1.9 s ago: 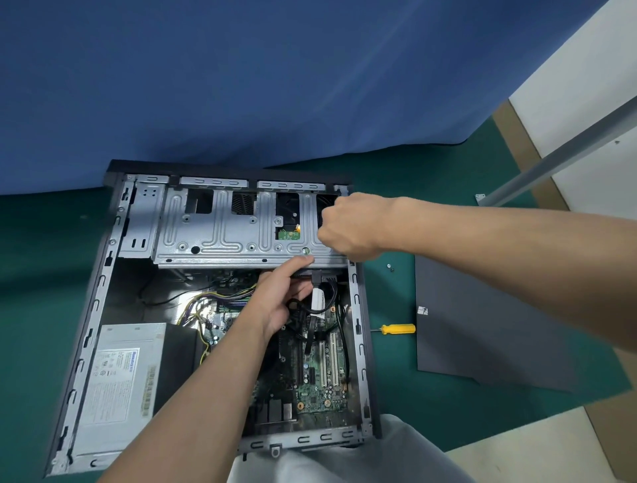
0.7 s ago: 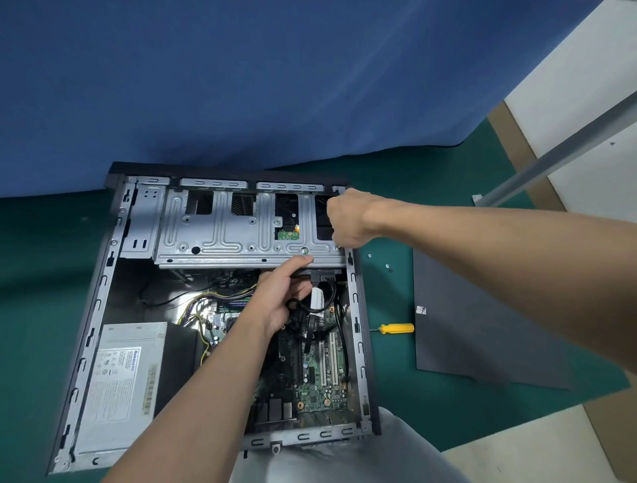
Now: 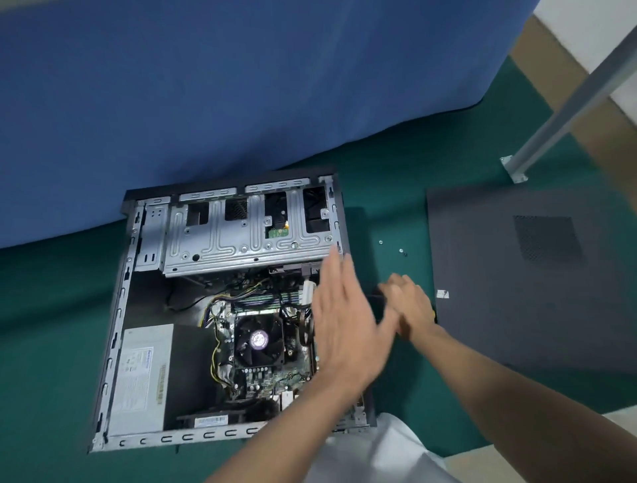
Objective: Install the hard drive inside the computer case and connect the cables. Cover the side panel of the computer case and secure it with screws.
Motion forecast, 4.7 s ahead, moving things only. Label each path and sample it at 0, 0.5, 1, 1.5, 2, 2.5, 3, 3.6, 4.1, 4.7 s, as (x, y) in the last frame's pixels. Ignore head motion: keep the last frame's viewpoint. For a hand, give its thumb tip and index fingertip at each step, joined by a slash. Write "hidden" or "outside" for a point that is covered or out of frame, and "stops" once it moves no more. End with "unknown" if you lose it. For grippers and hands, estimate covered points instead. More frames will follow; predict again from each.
dark gray computer side panel: (532, 274) (551, 285) (556, 307) (613, 300) (401, 468) outside outside outside (151, 438) (163, 340)
slim silver screwdriver: (374, 296) (398, 308) stops
left hand: (389, 296)/(343, 249) (376, 314)/(358, 269) (368, 322)/(364, 282) (379, 308)/(364, 273) (236, 298)/(300, 310) (76, 442)/(78, 416) (104, 438)/(100, 418) (123, 431)/(90, 381) (160, 351)/(129, 310) (169, 295)/(137, 261)
right hand: (386, 295)/(384, 294) (464, 329)/(473, 334) (481, 339)/(484, 344) (507, 296)/(519, 284) (357, 389)/(373, 359) outside/(243, 466) outside/(298, 459) outside (279, 352)/(313, 303) (275, 289)/(306, 248)

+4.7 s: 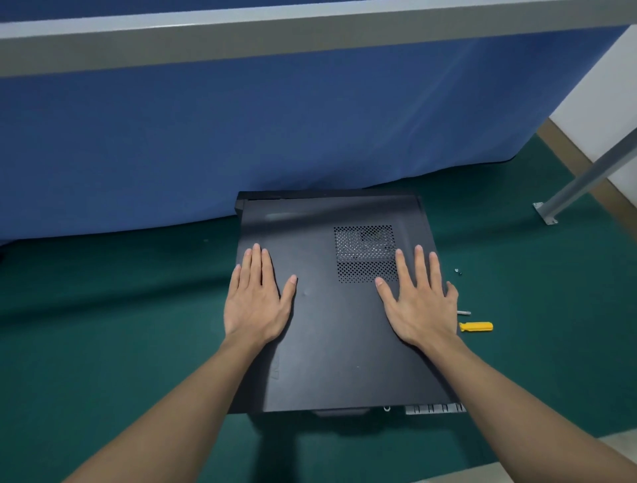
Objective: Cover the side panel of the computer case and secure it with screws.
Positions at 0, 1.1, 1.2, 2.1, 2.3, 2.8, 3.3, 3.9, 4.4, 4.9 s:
left hand: (290, 275)/(259, 246) (272, 344)/(238, 310) (269, 364)/(224, 332) (270, 407)/(234, 369) (268, 403)/(227, 368) (242, 401)/(236, 383) (242, 406)/(225, 378) (273, 408)/(255, 368) (273, 415)/(256, 374) (423, 352)/(405, 317)
right hand: (381, 279)/(402, 250) (401, 351)/(451, 330) (408, 370)/(463, 350) (420, 403)/(465, 357) (419, 402)/(464, 359) (318, 420)/(330, 358) (324, 416)/(344, 362) (423, 405)/(454, 357) (439, 405)/(452, 358) (474, 392)/(466, 361)

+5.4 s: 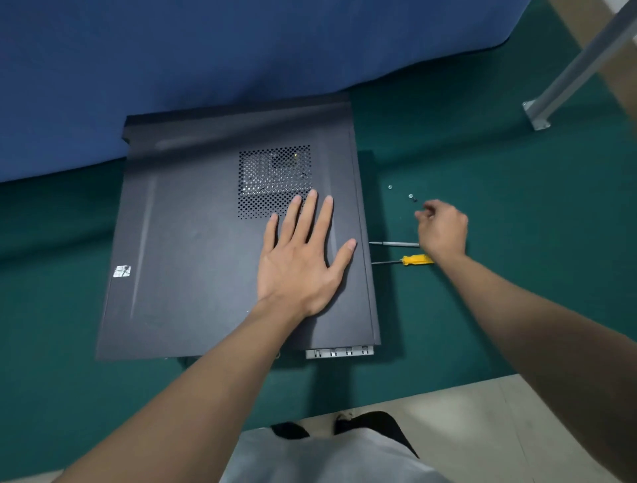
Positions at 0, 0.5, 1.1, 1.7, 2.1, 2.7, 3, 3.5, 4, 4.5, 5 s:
yellow-handled screwdriver: (408, 260) (408, 260) (408, 260) (408, 260) (408, 260) (408, 260) (408, 260) (405, 263) (406, 323) (356, 418) (353, 417)
small dark screw: (415, 200) (412, 202) (388, 304) (371, 355) (334, 362) (340, 351) (341, 352) (341, 347) (339, 348) (340, 352) (340, 354)
left hand: (348, 239)/(326, 193) (345, 241)/(324, 197) (340, 296)/(326, 248) (312, 345)/(314, 297) (321, 364)/(334, 368) (339, 358)/(347, 357) (341, 355)/(346, 355) (339, 353)/(343, 353) (340, 353)/(344, 354) (341, 357)/(346, 360) (339, 360)/(345, 364)
right hand: (420, 212)/(422, 207) (414, 200)/(412, 201) (388, 302)/(389, 304) (373, 356)/(368, 356) (346, 356)/(343, 355) (348, 346)/(348, 349) (347, 350)/(365, 347) (409, 278)/(413, 252) (407, 330)/(405, 325) (354, 417)/(345, 410) (350, 416)/(341, 410)

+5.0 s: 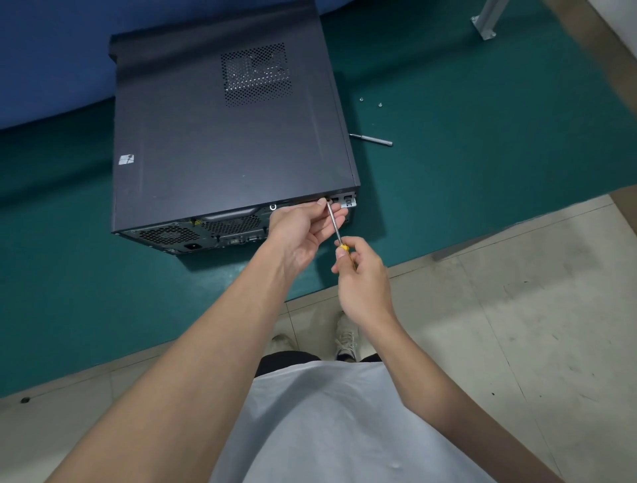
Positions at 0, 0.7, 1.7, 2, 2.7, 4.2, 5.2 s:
yellow-handled screwdriver: (342, 245) (340, 253) (339, 252) (336, 248) (338, 248) (336, 246) (375, 191)
left hand: (327, 207)/(333, 209) (334, 208)/(336, 206) (337, 207)/(337, 207) (338, 206)/(338, 206) (332, 210)/(340, 208) (319, 174)/(338, 206) (314, 170)/(316, 206)
right hand: (341, 247)/(332, 244) (333, 244)/(328, 253) (341, 248)/(330, 259) (332, 248)/(329, 260) (334, 241)/(316, 250) (341, 231)/(327, 252) (369, 193)/(376, 225)

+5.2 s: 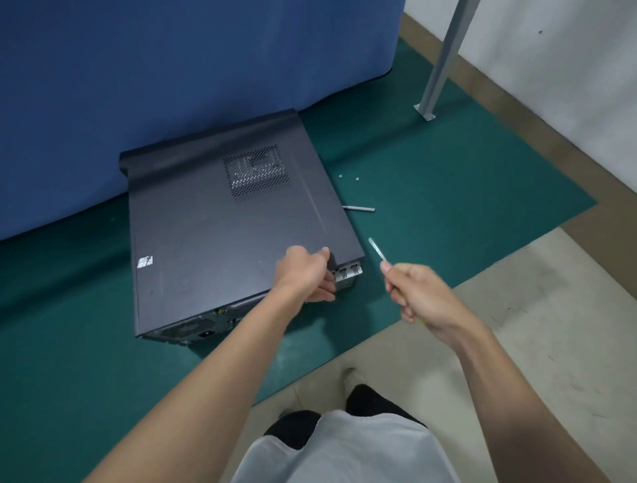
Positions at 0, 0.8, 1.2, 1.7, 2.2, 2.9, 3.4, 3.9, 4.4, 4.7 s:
yellow-handled screwdriver: (384, 261) (362, 171) (362, 171) (382, 177) (406, 256) (383, 266) (374, 267) (370, 268) (370, 268) (381, 261)
small silver screw: (357, 178) (357, 178) (354, 177) (360, 179) (375, 259) (358, 266) (350, 267) stops
left hand: (324, 247)/(330, 278) (321, 168)/(299, 158) (322, 168)/(299, 159) (334, 210)/(321, 196) (323, 270)/(320, 250) (355, 268)/(364, 265) (348, 273)/(356, 269) (348, 270)/(356, 265) (351, 268)/(357, 265) (353, 267)/(355, 266)
right hand: (379, 262)/(390, 289) (359, 176)/(364, 175) (355, 173)/(358, 176) (359, 180)/(366, 184) (377, 261)/(377, 260) (361, 267)/(358, 267) (355, 265)/(355, 266) (354, 262)/(353, 264) (352, 264)/(356, 265) (356, 261)/(378, 256)

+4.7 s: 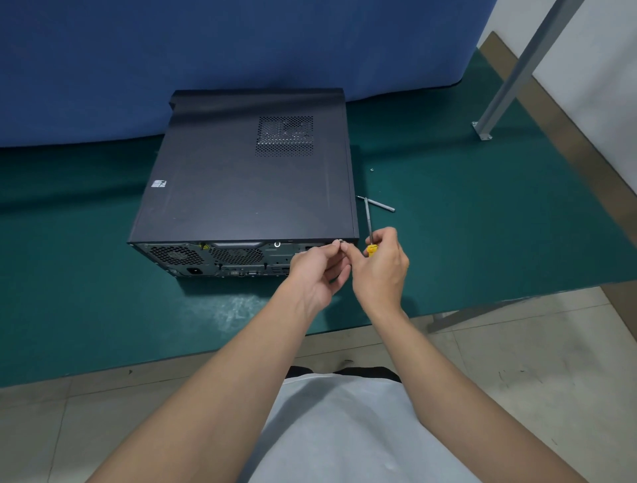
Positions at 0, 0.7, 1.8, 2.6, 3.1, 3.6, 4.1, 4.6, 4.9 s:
yellow-handled screwdriver: (372, 248) (358, 284) (348, 292) (347, 287) (346, 289) (347, 284) (351, 282) (343, 286) (350, 282)
right hand: (347, 240)/(370, 242) (353, 278)/(347, 278) (341, 282)/(332, 279) (344, 276)/(334, 282) (347, 275)/(330, 290) (342, 281)/(340, 302) (347, 284)/(343, 303) (343, 280)/(331, 287) (348, 283)/(341, 306)

